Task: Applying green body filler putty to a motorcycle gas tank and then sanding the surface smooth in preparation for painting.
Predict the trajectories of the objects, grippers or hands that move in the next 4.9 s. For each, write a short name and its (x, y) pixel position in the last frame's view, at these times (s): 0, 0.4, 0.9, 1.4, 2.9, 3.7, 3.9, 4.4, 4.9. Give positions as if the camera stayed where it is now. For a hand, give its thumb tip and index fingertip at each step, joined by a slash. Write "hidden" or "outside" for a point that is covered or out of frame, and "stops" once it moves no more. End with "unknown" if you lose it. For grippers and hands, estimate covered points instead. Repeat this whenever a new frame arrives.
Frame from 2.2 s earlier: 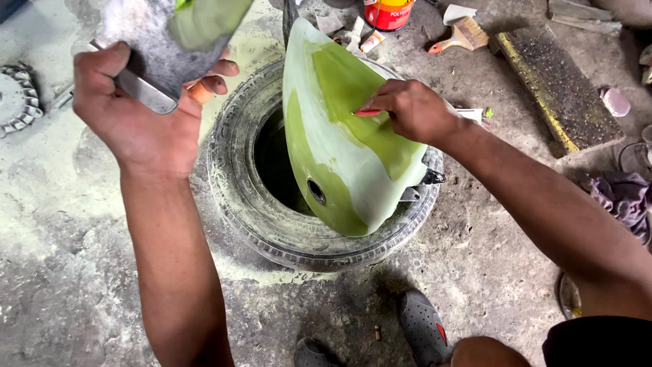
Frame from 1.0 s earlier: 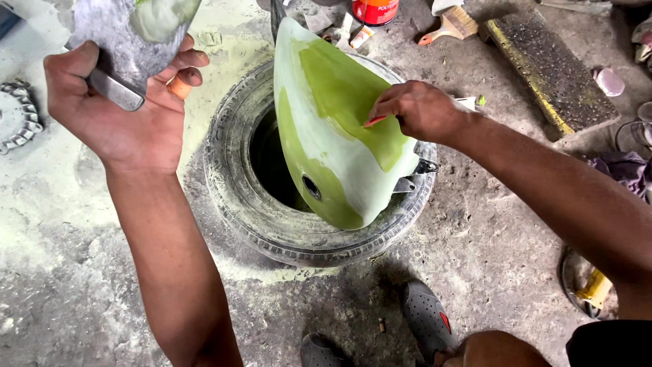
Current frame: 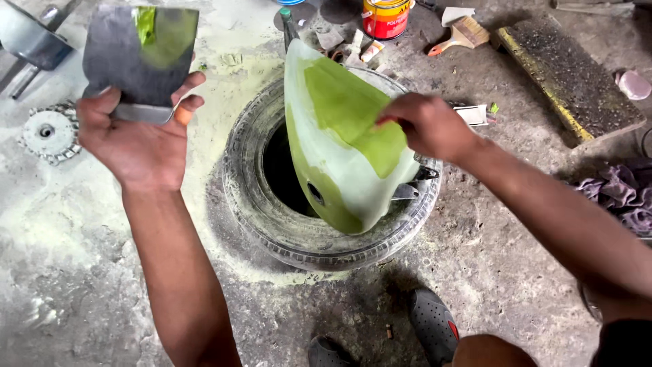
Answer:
wide metal scraper with putty: (141, 61) (132, 99) (126, 99) (199, 126) (309, 275) (267, 260) (262, 261) (255, 274) (250, 284)
red plastic spreader: (383, 121) (351, 130) (400, 147) (431, 210) (365, 243) (381, 227) (357, 149) (340, 148) (344, 152)
left hand: (113, 92)/(142, 44) (113, 100)/(136, 61) (93, 110)/(124, 66) (181, 152)/(195, 110) (310, 309)/(296, 292) (270, 280)/(266, 276) (261, 283)/(248, 287) (254, 299)/(235, 296) (248, 312)/(220, 306)
right hand: (408, 117)/(377, 128) (381, 122)/(347, 132) (414, 168)/(376, 164) (437, 207)/(418, 204) (364, 272)/(353, 258) (404, 211)/(367, 225) (378, 149)/(357, 155) (361, 139)/(336, 140) (376, 146)/(340, 147)

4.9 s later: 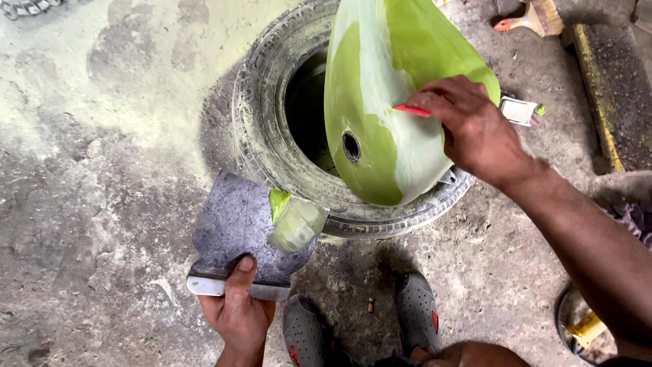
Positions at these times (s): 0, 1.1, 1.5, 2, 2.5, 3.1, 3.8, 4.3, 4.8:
wide metal scraper with putty: (255, 232) (268, 240) (271, 239) (268, 236) (233, 176) (263, 103) (308, 100) (332, 104) (320, 101)
red plastic spreader: (412, 110) (451, 160) (438, 186) (525, 149) (489, 164) (473, 164) (461, 166) (479, 135) (452, 175)
left hand: (248, 264)/(214, 249) (258, 270)/(230, 252) (260, 263)/(231, 250) (284, 269)/(261, 258) (218, 196)/(188, 161) (250, 115)/(248, 92) (312, 128)/(294, 108) (308, 102)/(312, 103) (294, 107)/(302, 96)
right hand: (452, 113)/(411, 102) (440, 172)/(426, 162) (407, 195)/(420, 191) (537, 147)/(531, 133) (505, 162)/(505, 150) (488, 167)/(478, 164) (475, 159)/(468, 163) (482, 119)/(485, 134) (459, 163)/(455, 176)

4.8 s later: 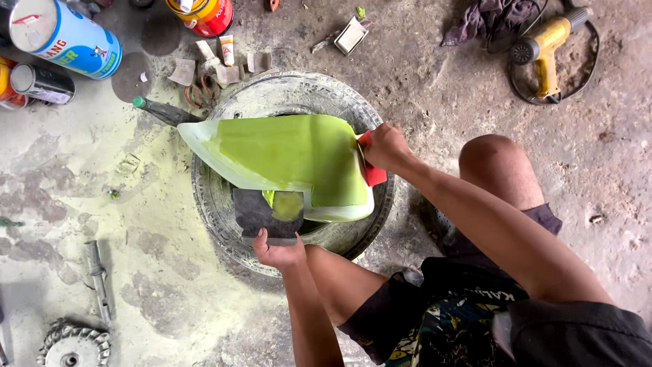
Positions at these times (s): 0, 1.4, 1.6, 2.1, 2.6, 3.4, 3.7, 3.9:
red plastic spreader: (371, 160) (384, 180) (374, 179) (379, 208) (373, 179) (388, 168) (372, 150) (362, 146)
left hand: (266, 238)/(259, 224) (256, 243)/(252, 232) (258, 240)/(255, 231) (259, 237)/(258, 228) (262, 233)/(258, 220) (260, 229)/(258, 218) (260, 226)/(256, 211) (263, 224)/(260, 208)
right hand: (365, 154)/(373, 155) (378, 175)/(379, 178) (372, 174)/(374, 182) (377, 211)/(377, 217) (369, 176)/(372, 183) (387, 158)/(382, 159) (369, 141)/(372, 143) (361, 140)/(365, 139)

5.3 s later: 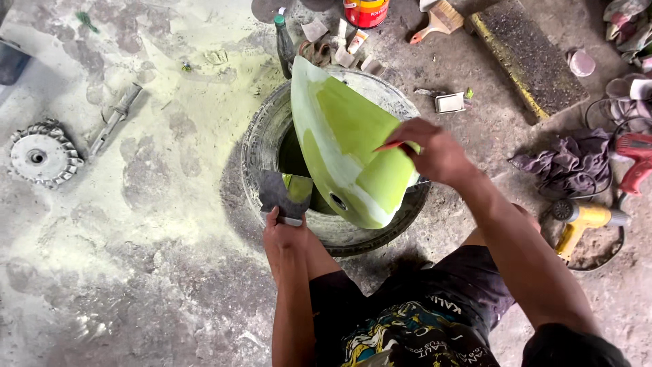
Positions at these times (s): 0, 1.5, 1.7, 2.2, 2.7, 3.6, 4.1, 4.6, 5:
wide metal scraper with putty: (284, 195) (290, 196) (293, 194) (290, 198) (290, 205) (335, 264) (363, 237) (387, 249) (265, 258)
red plastic spreader: (390, 146) (355, 166) (361, 175) (419, 234) (355, 188) (432, 235) (475, 247) (418, 237) (442, 115)
left hand: (292, 215)/(284, 209) (283, 212)/(283, 199) (285, 210)/(286, 198) (286, 212)/(288, 201) (297, 225)/(278, 220) (335, 273)/(310, 245) (359, 248)/(348, 224) (381, 259)/(364, 229) (264, 265)/(265, 252)
right hand: (393, 146)/(383, 146) (364, 161)/(354, 165) (373, 172)/(364, 181) (430, 232)/(409, 232) (362, 185)/(359, 189) (447, 240)/(437, 231) (464, 253)/(478, 244) (429, 235)/(418, 225) (446, 113)/(438, 107)

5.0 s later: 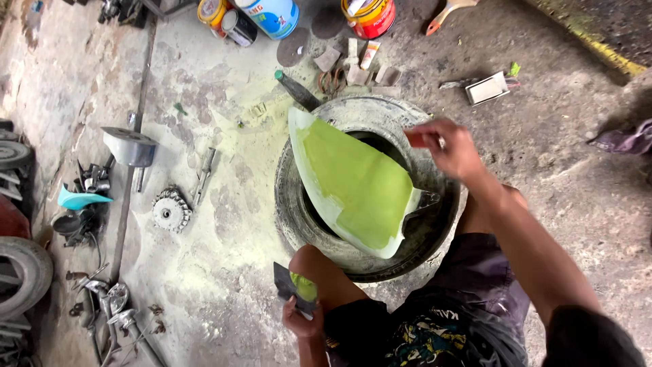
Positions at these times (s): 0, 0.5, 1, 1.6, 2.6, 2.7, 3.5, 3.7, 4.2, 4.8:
green motorcycle gas tank: (354, 186) (354, 186) (354, 186) (354, 186) (354, 186) (354, 186) (354, 175) (358, 171) (338, 193) (338, 189)
wide metal scraper with putty: (295, 288) (297, 291) (285, 285) (288, 285) (330, 285) (338, 277) (298, 295) (290, 304) (286, 315) (303, 305)
red plastic spreader: (420, 138) (339, 121) (392, 150) (455, 177) (403, 282) (398, 296) (338, 294) (330, 298) (323, 307) (337, 304)
left hand: (294, 296)/(296, 283) (307, 296)/(298, 288) (290, 292)/(289, 280) (301, 291)/(292, 282) (320, 296)/(317, 272) (325, 291)/(325, 271) (321, 309)/(300, 298) (313, 310)/(299, 299) (307, 323)/(295, 312) (320, 314)/(308, 302)
right hand: (425, 135)/(412, 132) (339, 117)/(336, 119) (394, 148)/(383, 145) (457, 175)/(449, 172) (414, 273)/(406, 266) (408, 284)/(400, 279) (436, 200)/(444, 199) (430, 193)/(433, 187) (404, 184)/(409, 208) (377, 233)/(375, 224)

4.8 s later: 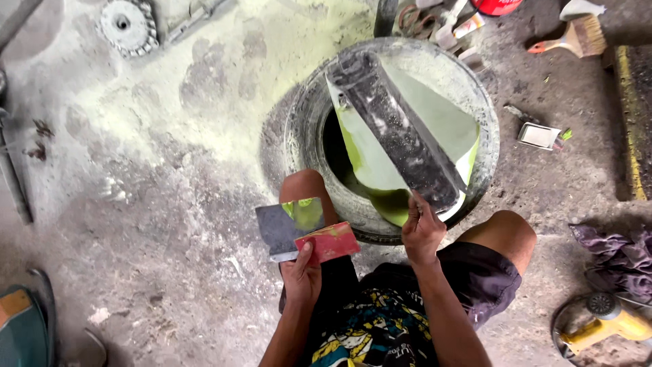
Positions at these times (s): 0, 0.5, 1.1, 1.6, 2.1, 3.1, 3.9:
wide metal scraper with putty: (289, 226) (327, 226) (348, 226) (354, 223) (348, 232) (421, 124) (441, 251)
red plastic spreader: (328, 244) (364, 253) (418, 249) (469, 221) (407, 224) (477, 92) (470, 38)
left hand: (309, 245)/(293, 225) (343, 249)/(319, 226) (331, 232)/(318, 215) (356, 237)/(347, 215) (343, 248)/(338, 220) (437, 134)/(419, 127) (466, 250)/(454, 252)
right hand: (412, 203)/(414, 193) (422, 265)/(415, 245) (426, 255)/(430, 245) (481, 232)/(479, 223) (409, 229)/(397, 222) (491, 93)/(464, 98) (475, 39)/(468, 38)

